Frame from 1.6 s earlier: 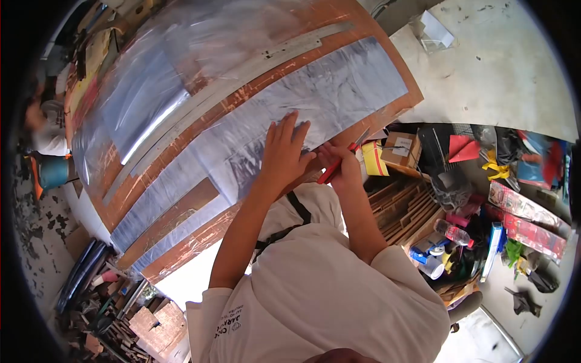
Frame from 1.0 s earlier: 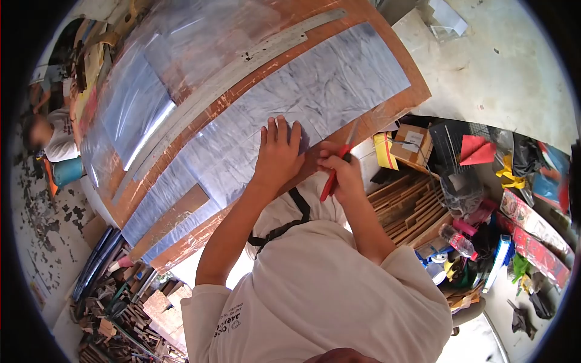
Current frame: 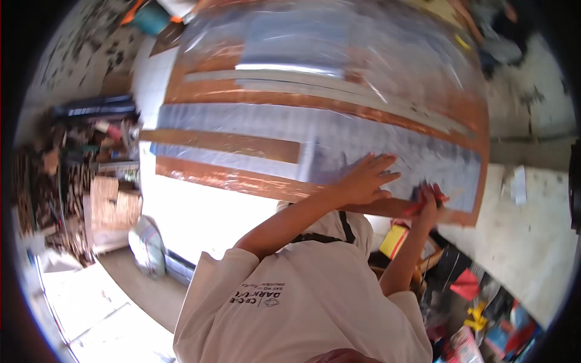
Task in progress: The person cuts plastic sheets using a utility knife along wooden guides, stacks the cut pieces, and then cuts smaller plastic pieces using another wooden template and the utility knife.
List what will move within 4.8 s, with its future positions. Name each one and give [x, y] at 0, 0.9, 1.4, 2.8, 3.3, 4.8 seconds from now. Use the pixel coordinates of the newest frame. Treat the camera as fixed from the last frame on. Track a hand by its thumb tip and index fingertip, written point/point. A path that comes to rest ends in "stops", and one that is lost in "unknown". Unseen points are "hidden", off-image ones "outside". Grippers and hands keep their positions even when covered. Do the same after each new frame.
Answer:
red utility knife: [428, 202] [243, 153] [252, 186] [376, 234] [448, 198] [471, 193]
long brown straightedge guide: [222, 144] [189, 141] [207, 156] [289, 176] [358, 175] [373, 169]
left hand: [387, 197]/[395, 175] [174, 180]/[172, 175] [176, 162]/[187, 159] [233, 152]/[248, 150] [307, 168]/[321, 164] [325, 181]/[278, 169]
right hand: [424, 188]/[431, 183] [251, 166]/[247, 145] [257, 191]/[254, 166] [377, 238]/[391, 216] [449, 204]/[452, 177] [468, 203]/[470, 182]

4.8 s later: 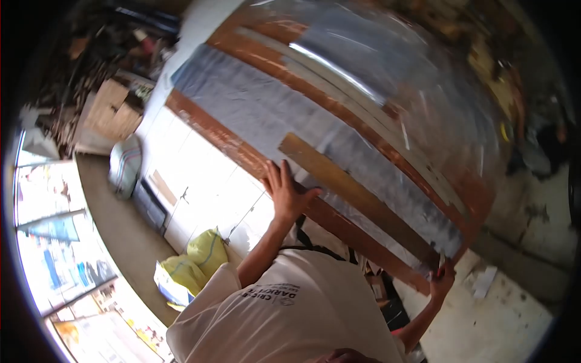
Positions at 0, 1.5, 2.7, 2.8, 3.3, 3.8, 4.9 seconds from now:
red utility knife: [439, 267] [430, 258] [389, 220] [389, 222] [391, 228] [394, 228] [391, 222]
long brown straightedge guide: [365, 201] [385, 213] [362, 187] [360, 187] [362, 191] [365, 192] [367, 200]
left hand: [317, 192]/[281, 160] [318, 156]/[299, 134] [350, 176]/[328, 145] [349, 176]/[327, 146] [353, 187]/[327, 149] [358, 191]/[329, 147] unknown
right hand: [432, 274]/[444, 258] [426, 263]/[433, 246] [384, 218]/[388, 203] [384, 220]/[388, 205] [385, 225]/[392, 212] [388, 225]/[394, 211] [389, 218]/[393, 207]

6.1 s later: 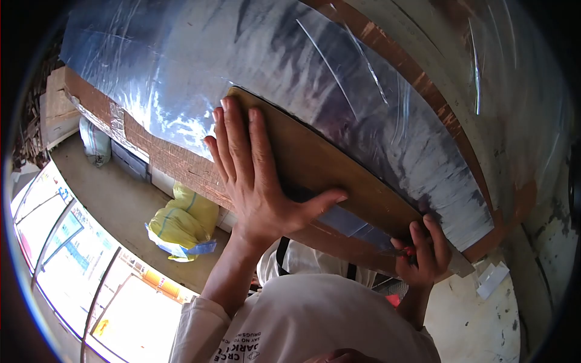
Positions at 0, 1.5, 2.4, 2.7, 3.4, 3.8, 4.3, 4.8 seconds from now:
red utility knife: [406, 251] [406, 255] [307, 133] [289, 129] [313, 142] [343, 161] [408, 216] [421, 230]
long brown straightedge guide: [352, 186] [396, 233] [394, 244] [391, 251] [383, 244] [376, 247] [384, 240] [391, 234]
left hand: [344, 192]/[250, 104] [365, 202]/[257, 124] [368, 210]/[263, 117] [359, 196]/[268, 119] [353, 191]/[270, 118] [363, 206]/[272, 120] unknown
right hand: [398, 239]/[414, 223] [403, 247]/[415, 235] [332, 175]/[328, 130] [316, 169]/[313, 132] [341, 185]/[345, 165] [364, 207]/[368, 181] [415, 239]/[421, 225] [433, 258]/[436, 243]

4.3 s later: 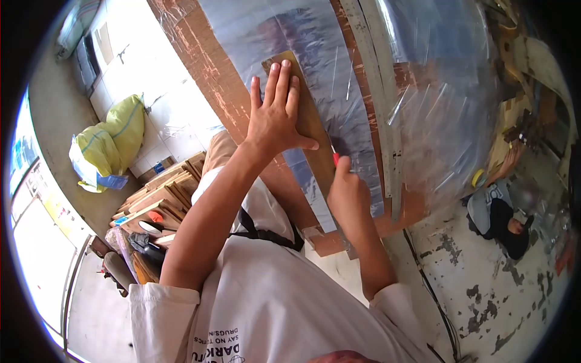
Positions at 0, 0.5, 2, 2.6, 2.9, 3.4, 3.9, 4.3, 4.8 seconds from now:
red utility knife: [336, 159] [339, 175] [302, 79] [311, 92] [316, 109] [324, 127] [336, 162] [337, 166] [360, 182]
right hand: [336, 175]/[342, 165] [343, 197]/[347, 186] [297, 97]/[309, 92] [314, 118]/[321, 106] [316, 134]/[326, 122] [329, 150]/[334, 141] [339, 178]/[342, 164] [340, 183]/[344, 175] [360, 193]/[364, 185]

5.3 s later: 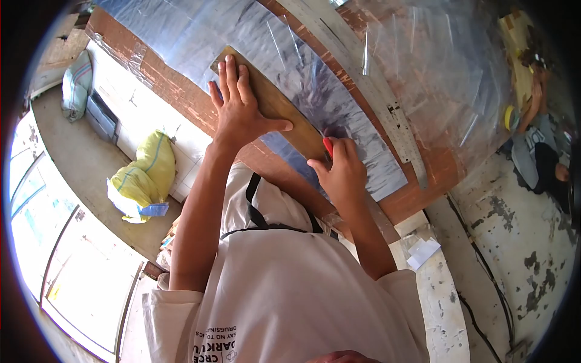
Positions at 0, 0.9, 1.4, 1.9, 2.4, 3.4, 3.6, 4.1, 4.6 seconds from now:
red utility knife: [328, 146] [322, 160] [316, 168] stops
long brown straightedge guide: [309, 142] [305, 142] [304, 139] [298, 138] [297, 135] [299, 131] [302, 134] stops

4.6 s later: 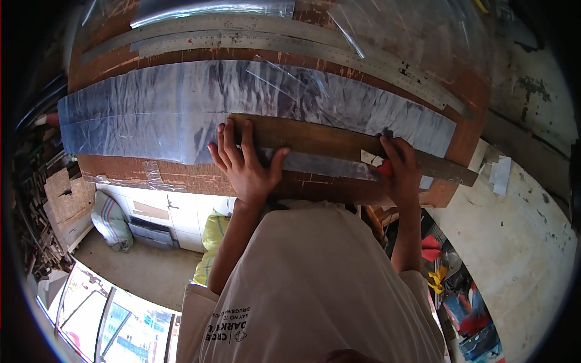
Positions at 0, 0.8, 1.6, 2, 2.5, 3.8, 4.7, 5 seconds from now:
long brown straightedge guide: [350, 145] [350, 145] [365, 155] [378, 162] [385, 158] [369, 173] [366, 155] [363, 155]

